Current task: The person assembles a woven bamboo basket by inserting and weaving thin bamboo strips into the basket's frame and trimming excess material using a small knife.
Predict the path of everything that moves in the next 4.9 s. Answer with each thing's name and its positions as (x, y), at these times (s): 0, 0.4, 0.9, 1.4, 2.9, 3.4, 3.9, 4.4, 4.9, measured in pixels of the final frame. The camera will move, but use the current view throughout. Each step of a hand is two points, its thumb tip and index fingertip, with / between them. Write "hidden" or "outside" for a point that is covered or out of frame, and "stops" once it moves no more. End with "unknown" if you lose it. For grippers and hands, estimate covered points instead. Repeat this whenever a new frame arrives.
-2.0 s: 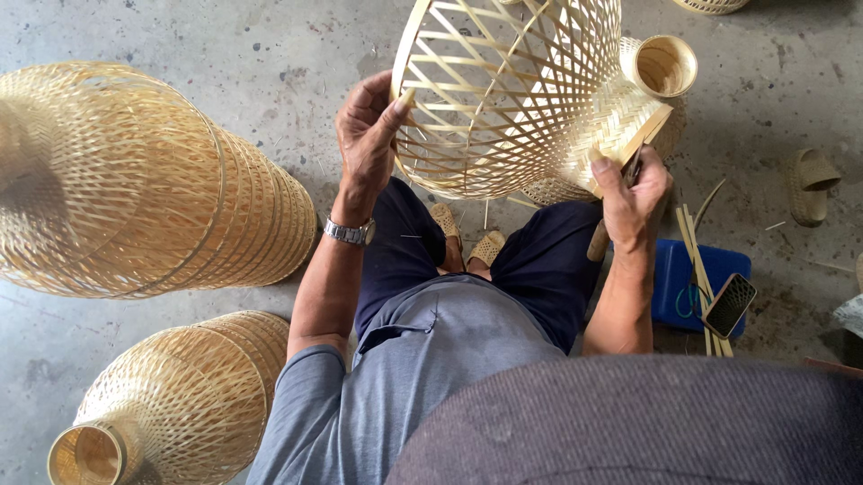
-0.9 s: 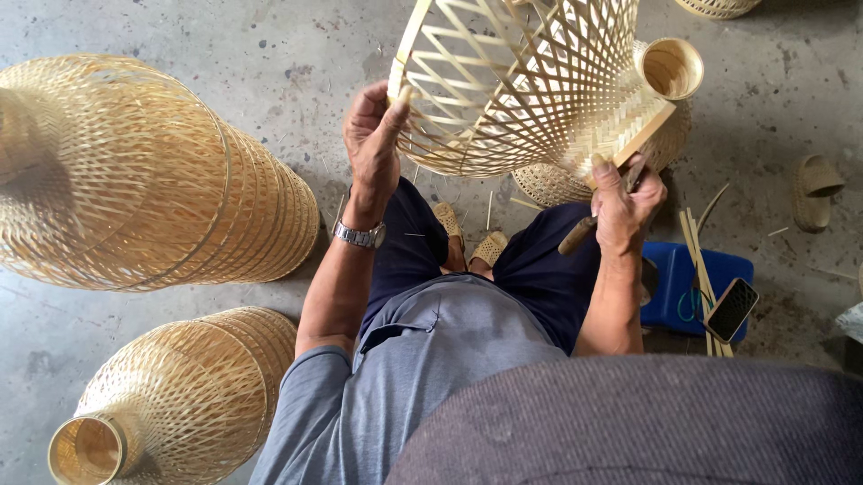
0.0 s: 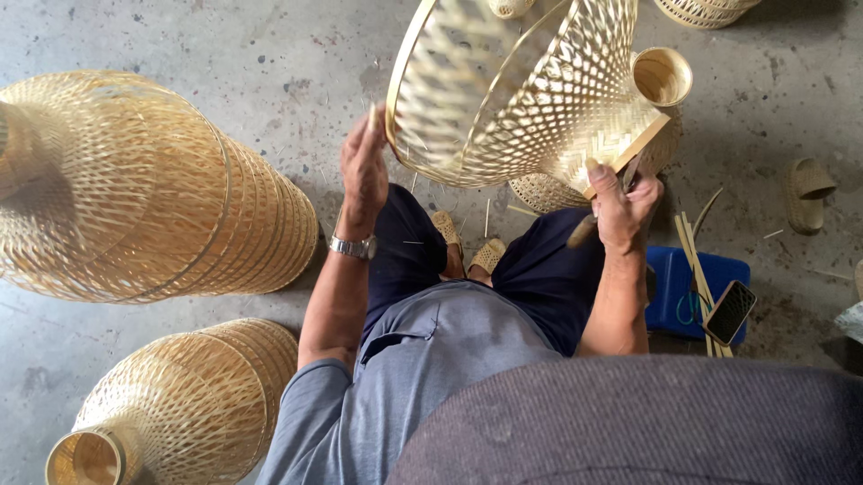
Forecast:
open-weave bamboo basket with wide rim: (519, 84) (526, 78) (540, 97) (540, 91) (530, 97) (532, 92) (498, 131) (475, 153) (464, 157)
small knife with wooden handle: (604, 205) (613, 195) (633, 171) (637, 194) (626, 206) (637, 202) (634, 193) (615, 196) (619, 192)
left hand: (376, 118)/(389, 104) (405, 66)/(410, 62) (440, 108)/(407, 63) (448, 107)/(396, 41) (427, 114)/(377, 25) (426, 106)/(365, 33) (382, 153)/(451, 121) (386, 188)/(430, 152) (388, 192)/(428, 153)
right hand: (597, 164)/(597, 179) (579, 161)/(588, 166) (601, 142)/(614, 140) (578, 159)/(602, 170) (558, 175)/(571, 193) (582, 163)/(595, 182) (592, 173)/(614, 180) (578, 182)/(598, 186) (575, 168)/(595, 157)

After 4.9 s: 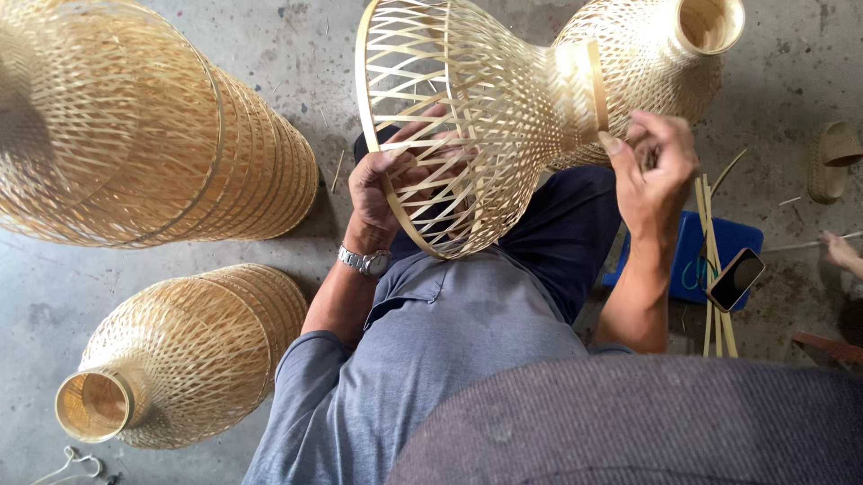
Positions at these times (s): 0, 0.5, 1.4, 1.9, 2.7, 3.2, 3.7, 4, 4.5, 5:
open-weave bamboo basket with wide rim: (479, 119) (476, 116) (485, 118) (490, 118) (494, 120) (524, 93) (515, 34) (522, 23) stops
small knife with wooden handle: (647, 164) (522, 214) (526, 231) (531, 228) (595, 212) (696, 112) (638, 122) (640, 109) (637, 104) (689, 33)
left hand: (394, 156)/(438, 112) (392, 155)/(437, 109) (389, 160)/(434, 111) (398, 164)/(438, 112) (395, 173)/(443, 116) (393, 158)/(433, 88) (369, 57)/(381, 58) (366, 68)/(393, 75) (390, 55)/(400, 52) (376, 83)/(410, 79)
right hand: (601, 136)/(623, 124) (481, 209)/(478, 176) (497, 227)/(472, 187) (497, 217)/(479, 171) (541, 203)/(537, 158) (650, 97)/(650, 122) (593, 110)/(619, 135) (600, 80)/(609, 103) (605, 88)/(620, 100) (643, 8)/(653, 34)

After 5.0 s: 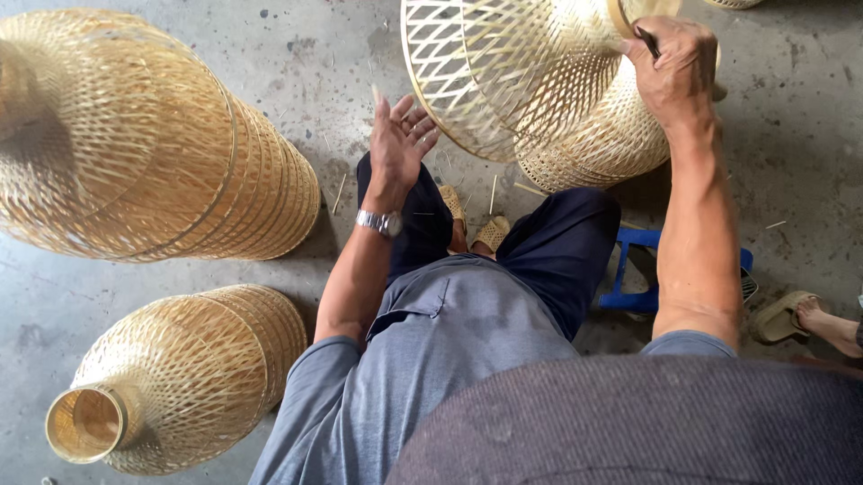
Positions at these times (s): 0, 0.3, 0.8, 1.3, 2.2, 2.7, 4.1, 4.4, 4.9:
open-weave bamboo basket with wide rim: (519, 54) (513, 59) (513, 44) (516, 41) (527, 55) (537, 67) (510, 46) (515, 47) (499, 44)
small knife with wooden handle: (677, 65) (669, 60) (647, 104) (665, 89) (630, 131) (651, 141) (557, 138) (571, 154) (623, 157)
left hand: (381, 103)/(413, 99) (398, 89)/(414, 90) (395, 99)/(404, 95) (362, 37)/(383, 45) (389, 83)/(399, 80) (384, 64)/(384, 43) (368, 67)/(372, 49) (372, 72)/(376, 54) (350, 70)/(356, 55)
right hand: (634, 40)/(644, 64) (614, 43)/(621, 48) (594, 68)/(630, 89) (608, 61)/(627, 90) (585, 91)/(604, 109) (610, 109)/(618, 113) (510, 103)/(544, 41) (504, 101)/(522, 48) (579, 103)/(580, 66)

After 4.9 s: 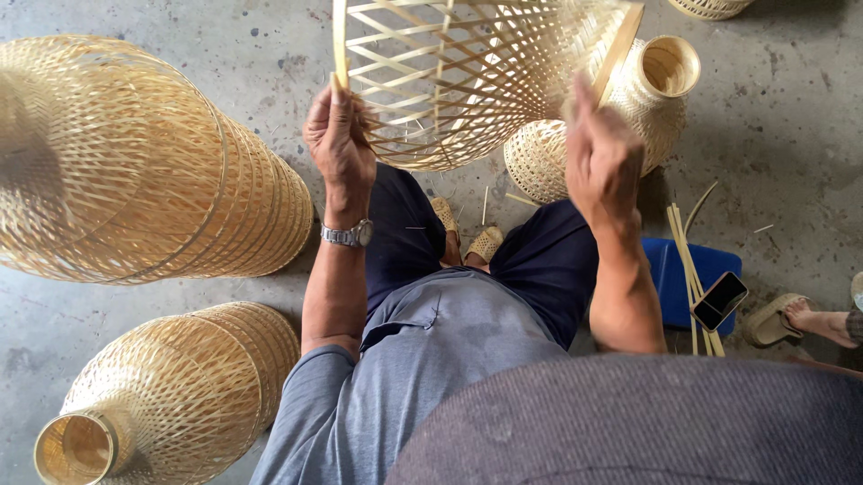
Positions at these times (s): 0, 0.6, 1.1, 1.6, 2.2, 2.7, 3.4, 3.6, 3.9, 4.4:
open-weave bamboo basket with wide rim: (479, 67) (483, 62) (478, 63) (473, 61) (473, 61) (477, 62) (470, 68) (462, 78) (463, 70) (475, 65)
small knife with wooden handle: (604, 168) (561, 162) (570, 162) (582, 167) (585, 167) (587, 168) (583, 159) (610, 159) (619, 143) (648, 134)
left hand: (338, 98)/(343, 84) (323, 98)/(333, 83) (324, 100)/(332, 90) (329, 105)/(335, 92) (332, 108)/(336, 92) (333, 107)/(336, 89) (331, 100)/(337, 85) (336, 87)/(339, 71) (329, 62)/(330, 43) (346, 29)/(342, 4)
right hand: (558, 120)/(556, 85) (483, 120)/(516, 57) (501, 118)/(544, 52) (506, 119)/(552, 43) (506, 117)/(554, 43) (508, 120)/(552, 44) (503, 115)/(505, 74) (525, 117)/(498, 88) (531, 98)/(502, 71) (552, 89)/(516, 61)

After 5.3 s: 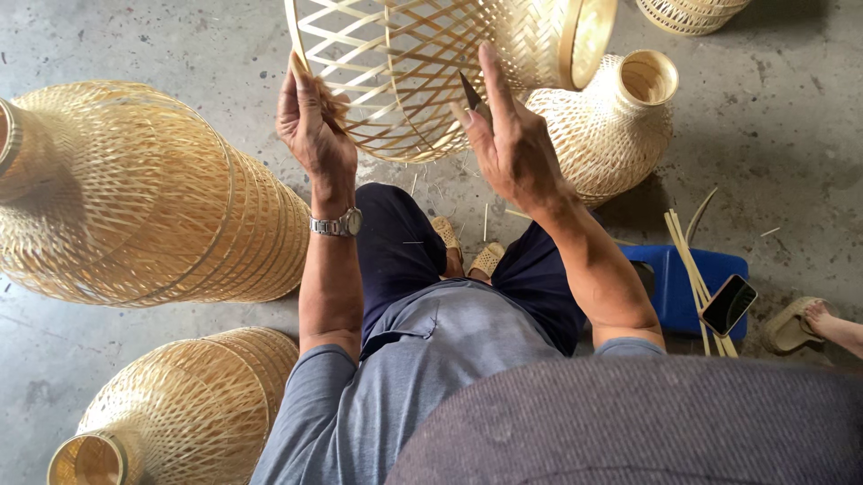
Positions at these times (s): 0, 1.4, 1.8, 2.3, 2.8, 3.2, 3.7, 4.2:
open-weave bamboo basket with wide rim: (442, 61) (469, 77) (447, 71) (456, 74) (451, 75) (449, 71) (448, 69) (427, 67)
small knife with wooden handle: (515, 145) (530, 161) (514, 157) (509, 160) (514, 147) (515, 148) (522, 155) (536, 181)
left hand: (303, 82)/(304, 61) (324, 96)/(320, 72) (310, 96)/(303, 70) (313, 102)/(310, 76) (305, 103)/(299, 77) (305, 104)/(297, 79) (310, 112)/(302, 87) (290, 98)/(284, 76)
right hand: (463, 112)/(491, 49) (497, 106)/(511, 75) (476, 125)/(509, 72) (462, 119)/(474, 82) (475, 128)/(510, 67) (476, 127)/(513, 65) (473, 118)/(483, 73) (486, 140)/(477, 105)

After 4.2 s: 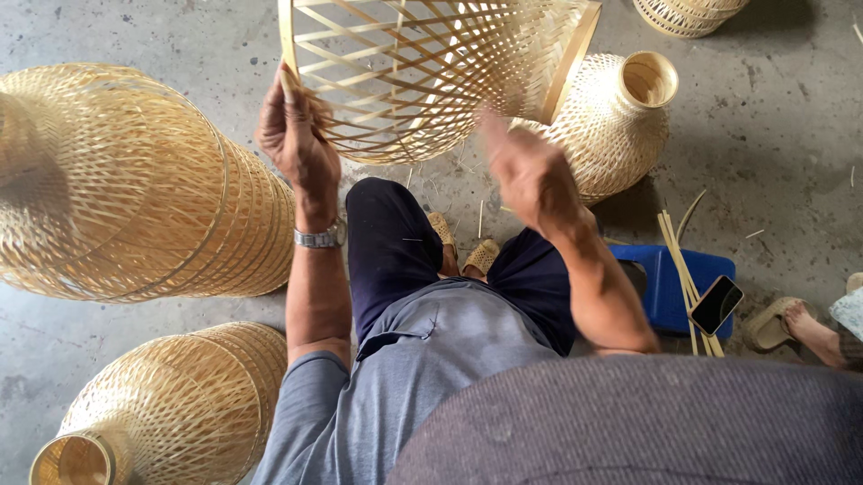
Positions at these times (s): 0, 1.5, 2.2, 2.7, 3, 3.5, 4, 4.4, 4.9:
open-weave bamboo basket with wide rim: (431, 65) (409, 66) (412, 70) (418, 72) (422, 73) (418, 64) (446, 57) (440, 58) (424, 60)
small knife with wooden handle: (539, 182) (540, 139) (521, 141) (525, 156) (488, 169) (511, 223) (487, 183) (465, 162) (502, 187)
left hand: (292, 93)/(286, 71) (276, 78)/(272, 54) (280, 80)/(275, 57) (289, 88)/(287, 64) (297, 95)/(292, 73) (270, 91)/(269, 70) (288, 97)/(288, 73) (293, 105)/(291, 80) (286, 111)/(285, 90)
right hand: (490, 140)/(482, 105) (484, 76)/(496, 29) (450, 109)/(474, 42) (449, 113)/(450, 61) (432, 127)/(436, 90) (449, 213)/(442, 170) (453, 161)/(458, 104) (425, 126)/(440, 64) (461, 149)/(456, 106)

